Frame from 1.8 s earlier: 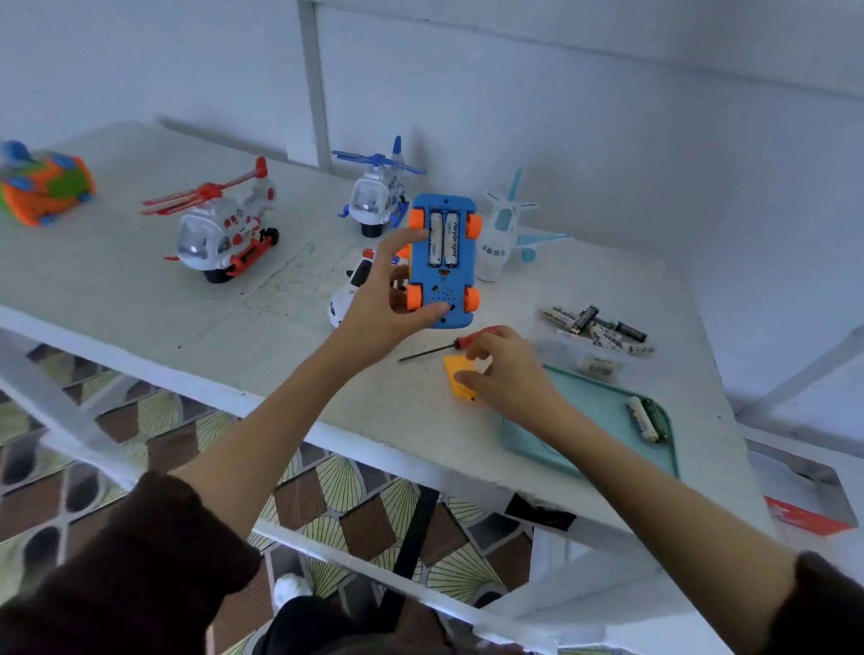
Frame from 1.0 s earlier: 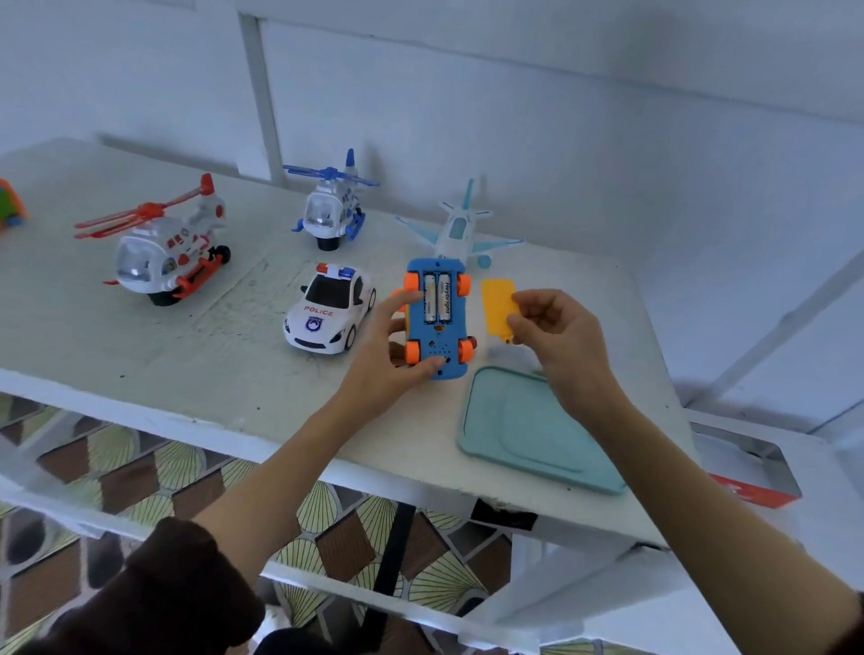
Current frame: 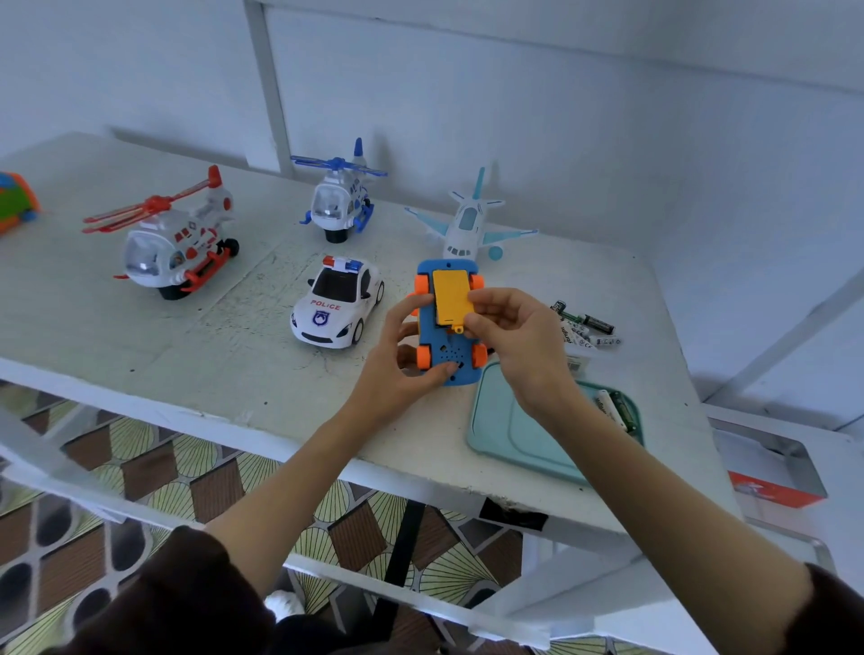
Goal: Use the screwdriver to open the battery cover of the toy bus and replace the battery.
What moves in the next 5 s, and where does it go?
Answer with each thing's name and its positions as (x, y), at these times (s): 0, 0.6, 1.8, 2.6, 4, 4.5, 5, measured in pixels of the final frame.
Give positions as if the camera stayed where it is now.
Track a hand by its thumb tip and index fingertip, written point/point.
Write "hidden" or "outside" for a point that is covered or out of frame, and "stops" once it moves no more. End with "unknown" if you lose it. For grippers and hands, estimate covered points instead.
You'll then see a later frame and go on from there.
yellow toy bus with blue base: (450, 321) (449, 321) (450, 321) (348, 281) (436, 300) stops
yellow battery cover: (452, 298) (450, 299) (453, 298) (345, 258) (446, 283) stops
red-handled screwdriver: hidden hidden hidden (441, 359) (513, 334) (511, 326) (500, 318)
left hand: (453, 364)/(430, 298) (454, 363)/(431, 298) (454, 362)/(433, 296) (364, 325)/(325, 264) (446, 339)/(428, 281) stops
right hand: (466, 316)/(469, 298) (465, 317)/(465, 308) (453, 338)/(449, 328) (455, 349)/(432, 344) (523, 340)/(510, 328) (499, 331)/(521, 311) (495, 296)/(523, 302)

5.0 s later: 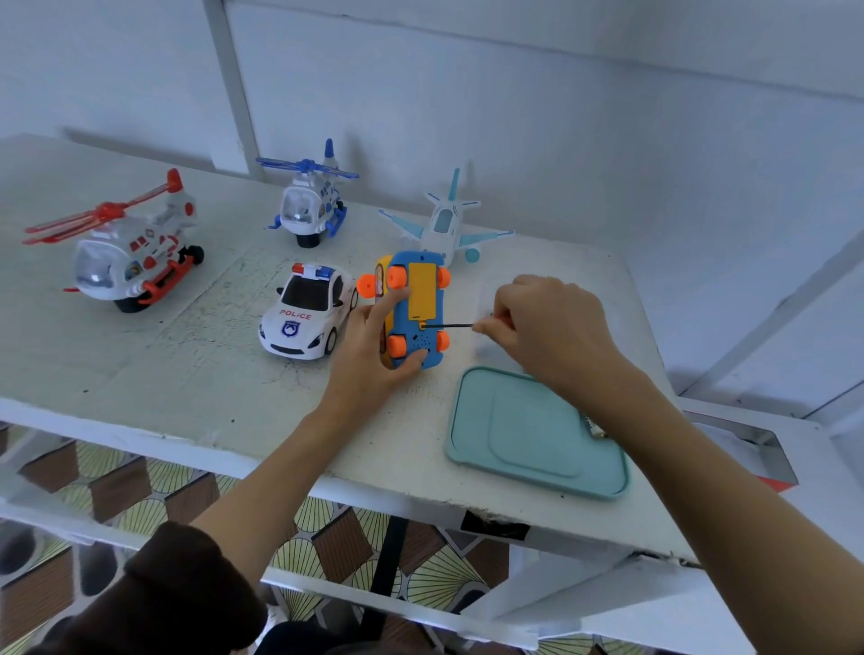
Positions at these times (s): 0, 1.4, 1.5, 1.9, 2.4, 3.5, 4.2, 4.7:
yellow toy bus with blue base: (412, 308) (402, 306) (404, 308) (402, 309) (401, 309) (258, 254) (201, 189) outside
yellow battery cover: (423, 292) (417, 290) (420, 291) (419, 291) (418, 293) (279, 230) (260, 180) (96, 87)
red-handled screwdriver: (475, 325) (469, 323) (469, 326) (464, 331) (480, 334) (408, 370) (378, 371) hidden
left hand: (423, 350)/(404, 291) (420, 348)/(400, 287) (422, 350)/(402, 289) (421, 349)/(402, 289) (423, 350)/(401, 290) (315, 303)/(259, 242) (268, 258)/(196, 167) (86, 141)/(3, 35)
right hand: (470, 303)/(499, 308) (466, 305)/(503, 309) (461, 318)/(496, 310) (457, 330)/(496, 337) (455, 348)/(492, 331) (421, 371)/(410, 363) (274, 161)/(258, 112) (43, 16)/(89, 35)

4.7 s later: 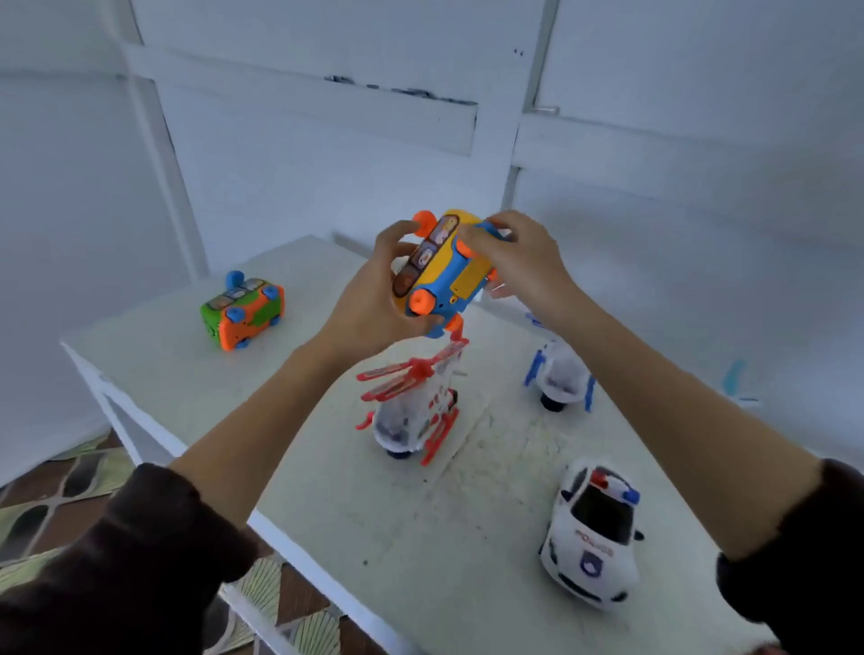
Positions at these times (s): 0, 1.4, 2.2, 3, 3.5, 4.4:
yellow toy bus with blue base: (447, 269) (418, 302) (421, 294) stops
green toy bus with orange base: (244, 313) (244, 313) (244, 313) (254, 301) (270, 243) (731, 450)
green battery cover: (265, 313) hidden hidden hidden (266, 219) (752, 427)
left hand: (450, 323)/(419, 231) (410, 321)/(410, 288) (402, 300)/(389, 265) (254, 318)/(224, 283) (255, 247)/(235, 223) (774, 515)/(740, 414)
right hand: (460, 224)/(475, 231) (430, 279)/(432, 275) (437, 261)/(449, 247) (278, 285)/(259, 282) (293, 221)/(284, 194) (766, 396)/(730, 367)

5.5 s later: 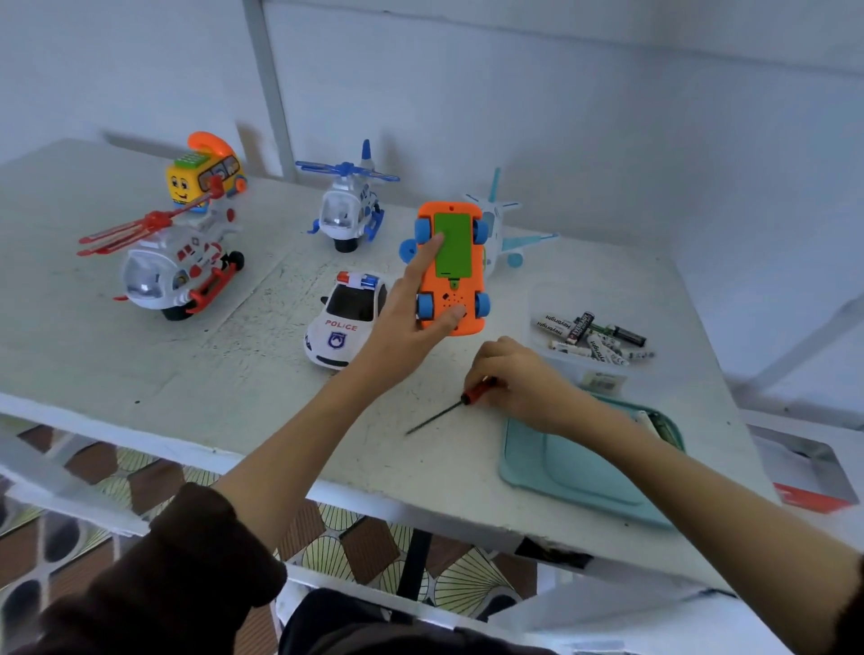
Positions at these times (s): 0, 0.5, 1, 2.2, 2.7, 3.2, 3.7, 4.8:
red-handled screwdriver: (464, 400) (541, 339) (539, 346) (540, 350) (542, 347) (539, 347) (538, 348) (536, 336)
green toy bus with orange base: (451, 267) (461, 301) (463, 306) stops
green battery cover: (452, 246) (467, 282) (469, 287) (475, 292) stops
left hand: (461, 302)/(441, 235) (473, 335)/(455, 267) (470, 341)/(456, 279) stops
right hand: (481, 395)/(466, 391) (540, 357)/(545, 350) (541, 353)/(557, 359) (544, 354)/(560, 361) (548, 350)/(564, 358) (547, 351)/(562, 358) (558, 316)/(563, 363) (535, 334)/(538, 314)

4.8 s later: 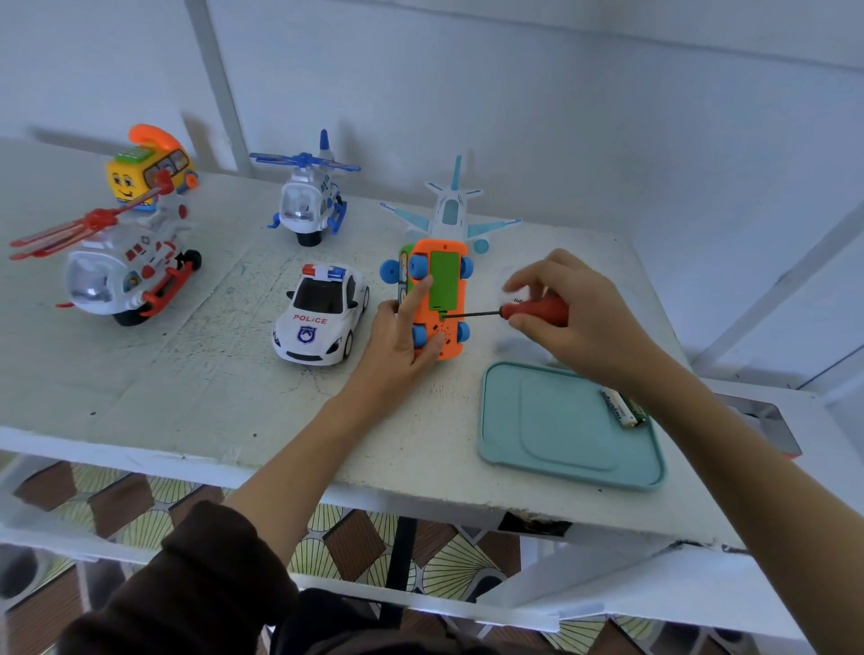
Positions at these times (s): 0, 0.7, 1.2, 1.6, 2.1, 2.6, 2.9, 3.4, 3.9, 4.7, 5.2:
right hand: (503, 314)/(505, 294) (514, 290)/(526, 299) (514, 306)/(515, 289) (508, 315)/(511, 287) (500, 324)/(507, 300) (507, 297)/(526, 293) (511, 294)/(525, 291) (506, 295)/(521, 293) (507, 294)/(522, 293) (516, 292)/(513, 285) (496, 300)/(510, 293)

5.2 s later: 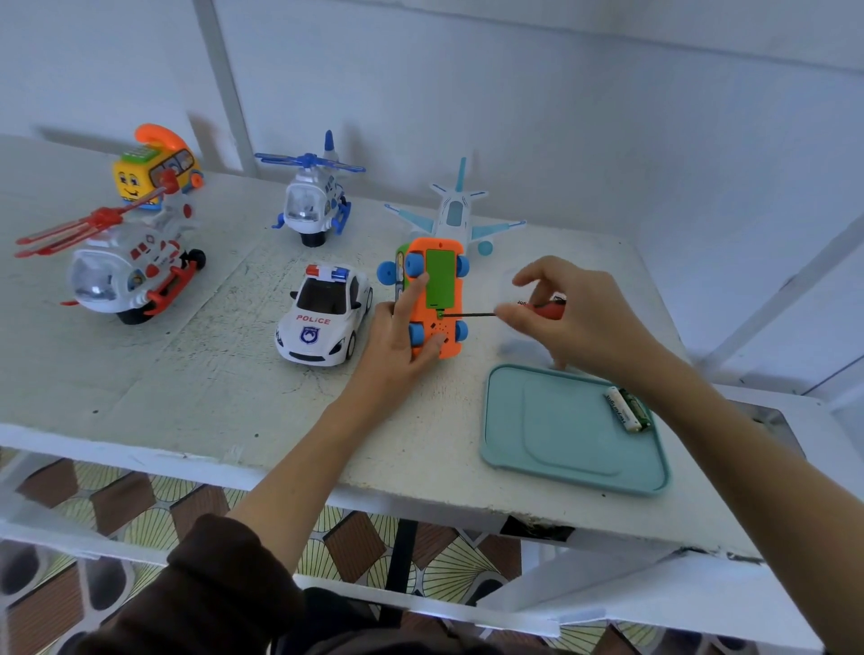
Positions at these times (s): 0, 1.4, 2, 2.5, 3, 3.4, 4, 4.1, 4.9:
red-handled screwdriver: (504, 313) (498, 340) (480, 321) (485, 325) (504, 317) (494, 322) (524, 349) (527, 364) (494, 405)
green toy bus with orange base: (432, 296) (428, 292) (428, 278) (431, 285) (441, 295) (445, 315) (427, 277) (420, 266) (427, 261)
green battery cover: (439, 278) (434, 271) (425, 255) (427, 258) (438, 268) (448, 287) (485, 318) (487, 338) (427, 378)
left hand: (442, 330)/(422, 270) (441, 318)/(417, 262) (447, 292)/(411, 245) (434, 296)/(410, 257) (440, 306)/(421, 264) (442, 328)/(434, 277) (427, 290)/(414, 235) (420, 279)/(406, 227) (424, 274)/(411, 224)
right hand: (500, 302)/(514, 295) (497, 340)/(489, 333) (487, 329)/(481, 331) (489, 331)/(481, 327) (500, 312)/(489, 303) (473, 324)/(455, 279) (511, 346)/(485, 320) (514, 361)/(490, 337) (487, 415)/(456, 371)

